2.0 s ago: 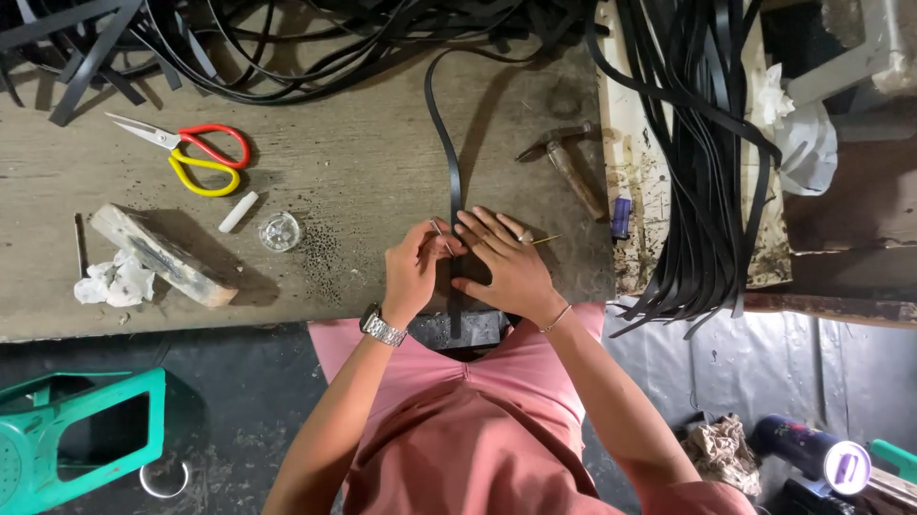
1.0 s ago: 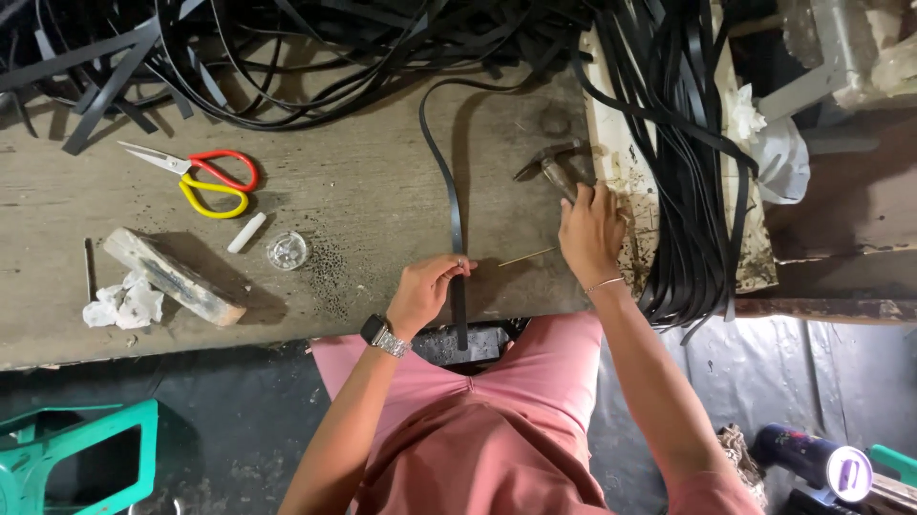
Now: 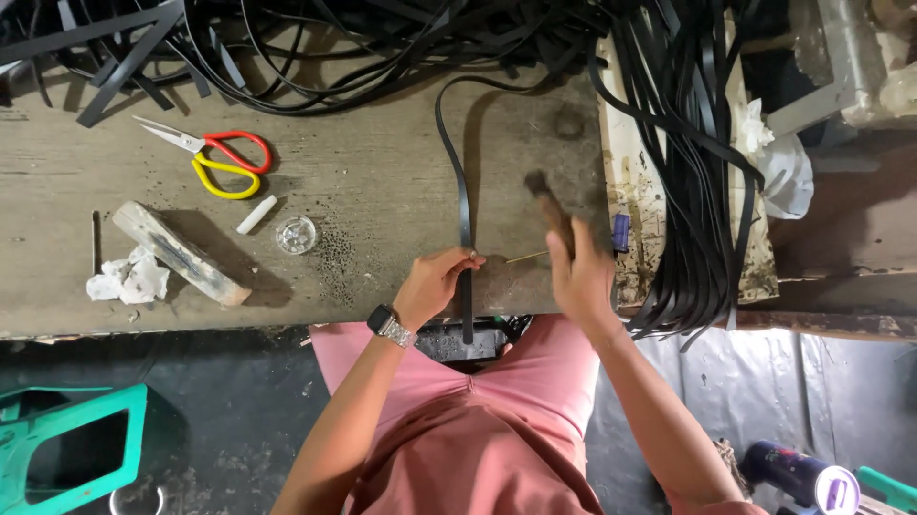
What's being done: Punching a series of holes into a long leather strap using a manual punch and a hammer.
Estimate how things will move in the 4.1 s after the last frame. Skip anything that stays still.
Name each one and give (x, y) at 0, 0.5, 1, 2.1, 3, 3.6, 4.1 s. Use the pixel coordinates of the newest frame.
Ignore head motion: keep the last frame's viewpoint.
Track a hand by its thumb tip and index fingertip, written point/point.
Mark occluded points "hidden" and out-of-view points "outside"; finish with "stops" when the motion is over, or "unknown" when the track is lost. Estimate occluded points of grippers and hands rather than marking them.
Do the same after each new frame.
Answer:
wooden-handled hammer: (556, 219) (558, 194) (558, 194) (537, 229) (546, 192) stops
thin silver metal hole punch: (471, 257) (455, 243) (452, 236) (466, 245) (462, 244) (442, 228) (451, 235)
left hand: (467, 259)/(478, 262) (456, 239)/(462, 249) (450, 235)/(460, 242) (462, 247)/(473, 248) (461, 248)/(467, 249) (444, 229)/(450, 236) (453, 237)/(460, 243)
right hand: (550, 236)/(566, 222) (456, 283)/(465, 243) (454, 288)/(467, 245) (542, 246)/(547, 253) (544, 211)/(549, 184) (454, 278)/(465, 244) (454, 283)/(464, 244)

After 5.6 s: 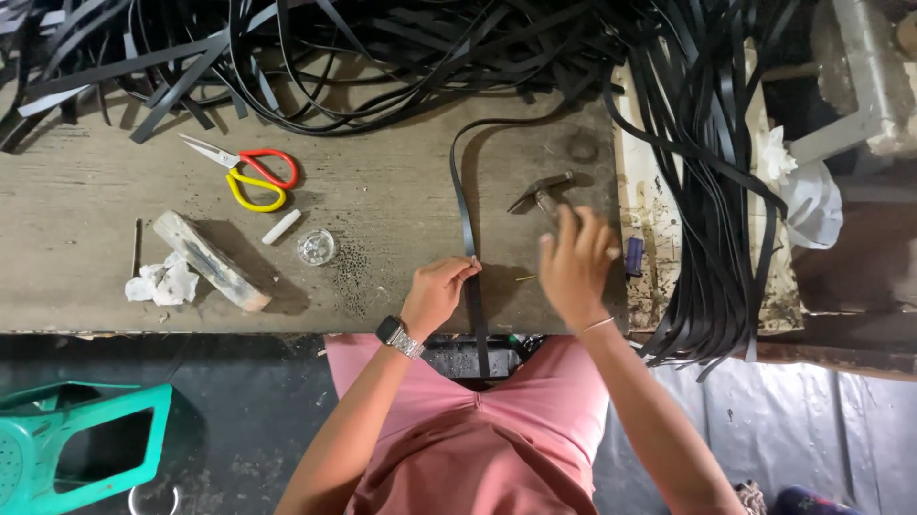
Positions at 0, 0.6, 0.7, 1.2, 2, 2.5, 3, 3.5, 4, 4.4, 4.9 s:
wooden-handled hammer: (555, 213) (561, 216) (561, 216) (559, 218) (513, 262) (550, 212) (559, 215) (559, 215) (543, 240) (537, 256) (553, 220)
thin silver metal hole punch: (473, 262) (456, 245) (457, 244) (470, 253) (473, 258) (467, 253) (448, 237) (464, 249) stops
left hand: (475, 266)/(477, 270) (455, 248)/(464, 252) (456, 247)/(464, 252) (463, 258)/(475, 259) (465, 260)/(476, 259) (465, 258)/(472, 257) (446, 244)/(457, 246) (462, 249)/(469, 254) (458, 259)/(472, 253) stops
right hand: (547, 236)/(561, 208) (474, 293)/(482, 264) (473, 293)/(482, 265) (557, 232)/(580, 209) (508, 286)/(529, 276) (549, 239)/(550, 213) (465, 289)/(473, 260) (480, 277)/(489, 253) (536, 253)/(551, 258) (519, 278)/(535, 276) (552, 238)/(560, 215)

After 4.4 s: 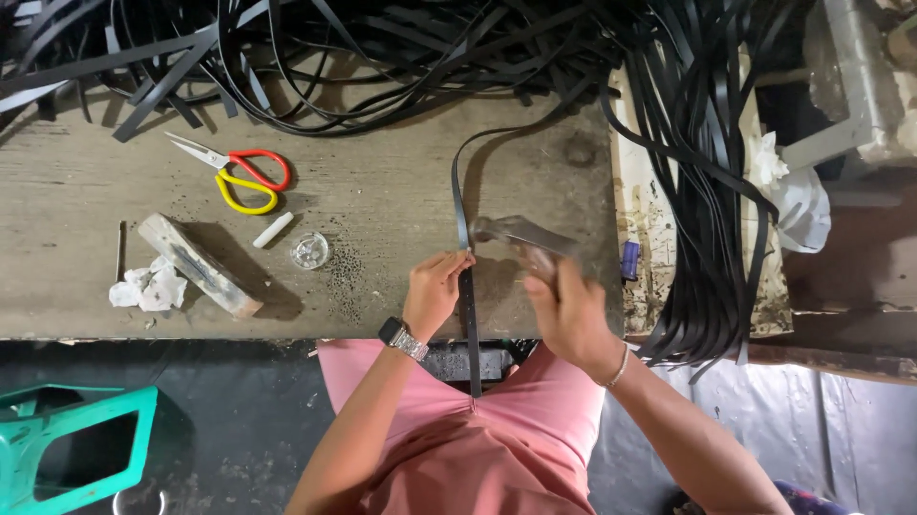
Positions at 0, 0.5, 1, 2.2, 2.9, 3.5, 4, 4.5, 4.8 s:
wooden-handled hammer: (537, 259) (551, 222) (555, 223) (553, 215) (519, 254) (552, 232) (552, 232) (549, 230) (539, 230)
thin silver metal hole punch: (468, 255) (466, 254) (449, 247) (469, 255) (470, 257) (461, 257) (457, 246) (464, 253) (464, 253)
left hand: (458, 262)/(473, 257) (461, 260)/(475, 258) (442, 246)/(455, 248) (461, 262)/(472, 256) (463, 261)/(475, 260) (457, 258)/(465, 260) (455, 249)/(464, 254) (458, 255)/(469, 259) (455, 259)/(469, 261)
right hand: (519, 281)/(534, 279) (550, 239)/(557, 216) (464, 295)/(473, 263) (542, 229)/(564, 221) (512, 276)/(529, 258) (461, 289)/(469, 253) (461, 295)/(476, 263) (536, 242)/(564, 213) (536, 241)/(550, 258)

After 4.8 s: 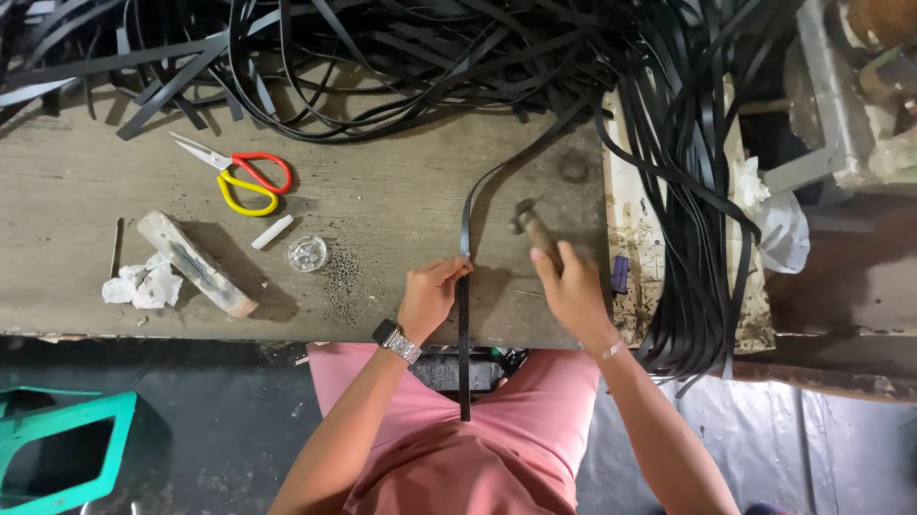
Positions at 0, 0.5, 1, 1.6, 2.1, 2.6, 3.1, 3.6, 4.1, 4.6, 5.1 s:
wooden-handled hammer: (542, 239) (515, 266) (556, 237) (557, 236) (557, 236) (545, 246) (511, 276) (564, 239) stops
thin silver metal hole punch: (467, 260) (470, 260) (470, 260) (453, 247) (468, 258) (474, 263) (473, 265) (472, 266) (430, 270) (456, 305) (457, 322)
left hand: (458, 266)/(471, 268) (462, 268)/(473, 270) (467, 267)/(473, 267) (455, 256)/(465, 259) (462, 263)/(473, 262) (461, 268)/(475, 268) (467, 267)/(478, 266) (469, 271)/(476, 271) (436, 277)/(444, 280) (461, 307)/(465, 309) (460, 327)/(464, 331)
right hand: (537, 251)/(549, 267) (507, 285)/(520, 287) (539, 250)/(549, 224) (458, 301)/(472, 266) (489, 279)/(497, 255) (533, 267)/(552, 256) (496, 304)/(524, 303) (539, 253)/(553, 224) (460, 289)/(483, 254) (476, 262)/(474, 264) (452, 245)/(460, 228)

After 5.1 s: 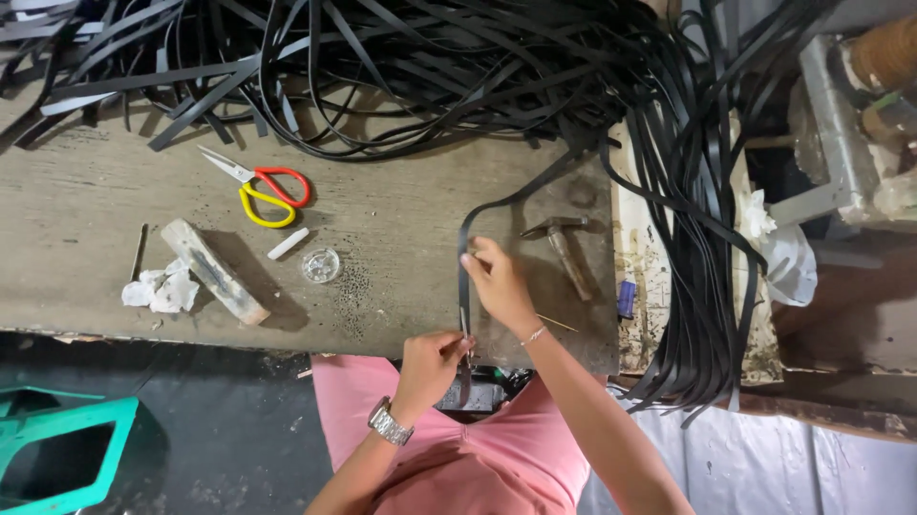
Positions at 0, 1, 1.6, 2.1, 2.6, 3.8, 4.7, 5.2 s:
wooden-handled hammer: (566, 256) (566, 256) (566, 256) (566, 256) (566, 256) (533, 293) (564, 259) (565, 264)
thin silver metal hole punch: (466, 335) (451, 286) (463, 278) (467, 281) (467, 280) (479, 288) (475, 288) (436, 268)
left hand: (468, 340)/(472, 344) (453, 293)/(452, 282) (464, 286)/(470, 291) (469, 287)/(473, 291) (468, 286)/(472, 288) (470, 293)/(481, 289) (471, 294)/(479, 291) (432, 268)/(442, 261)
right hand: (463, 260)/(471, 244) (462, 336)/(472, 285) (462, 330)/(473, 285) (462, 331)/(473, 284) (462, 331)/(474, 285) (535, 317)/(546, 327) (564, 280)/(574, 255) (464, 316)/(473, 279)

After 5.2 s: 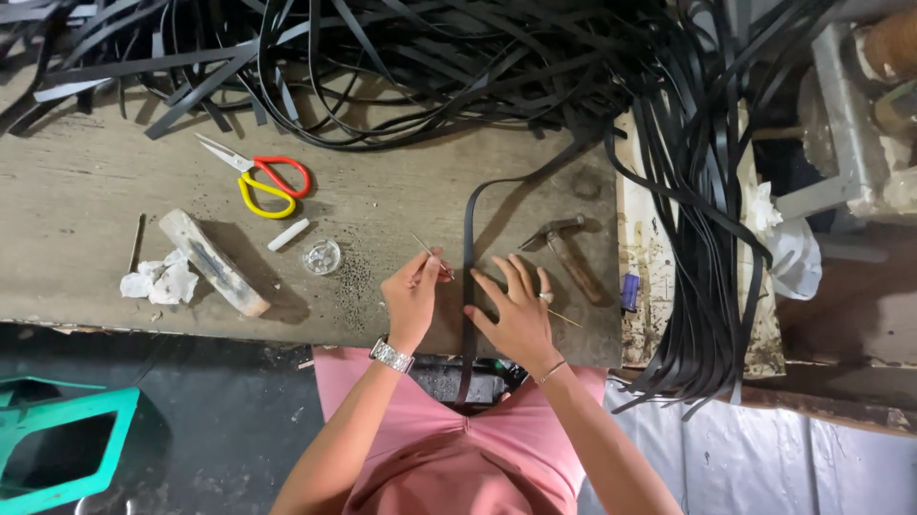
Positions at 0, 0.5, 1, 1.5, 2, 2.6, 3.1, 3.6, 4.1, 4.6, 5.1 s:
wooden-handled hammer: (567, 257) (567, 257) (567, 257) (569, 255) (508, 278) (554, 250) (570, 251) stops
thin silver metal hole punch: (436, 260) (455, 258) (461, 263) (471, 268) (467, 273) (473, 271) (470, 272) (447, 257) (449, 261) (446, 257) (441, 281)
left hand: (431, 260)/(442, 253) (454, 266)/(459, 264) (458, 266)/(464, 267) (468, 273)/(473, 276) (469, 275)/(472, 275) (471, 275)/(472, 276) (470, 277)/(471, 279) (450, 259)/(454, 261) (451, 263)/(456, 265) (449, 261)/(456, 263) (443, 283)/(450, 285)
right hand: (464, 309)/(473, 272) (462, 309)/(473, 277) (463, 310)/(473, 275) (556, 271)/(581, 256) (499, 300)/(521, 279) (548, 265)/(565, 251) (469, 305)/(479, 273) (468, 303)/(478, 273) (469, 301)/(481, 268) (497, 288)/(497, 270) (560, 318)/(564, 326)

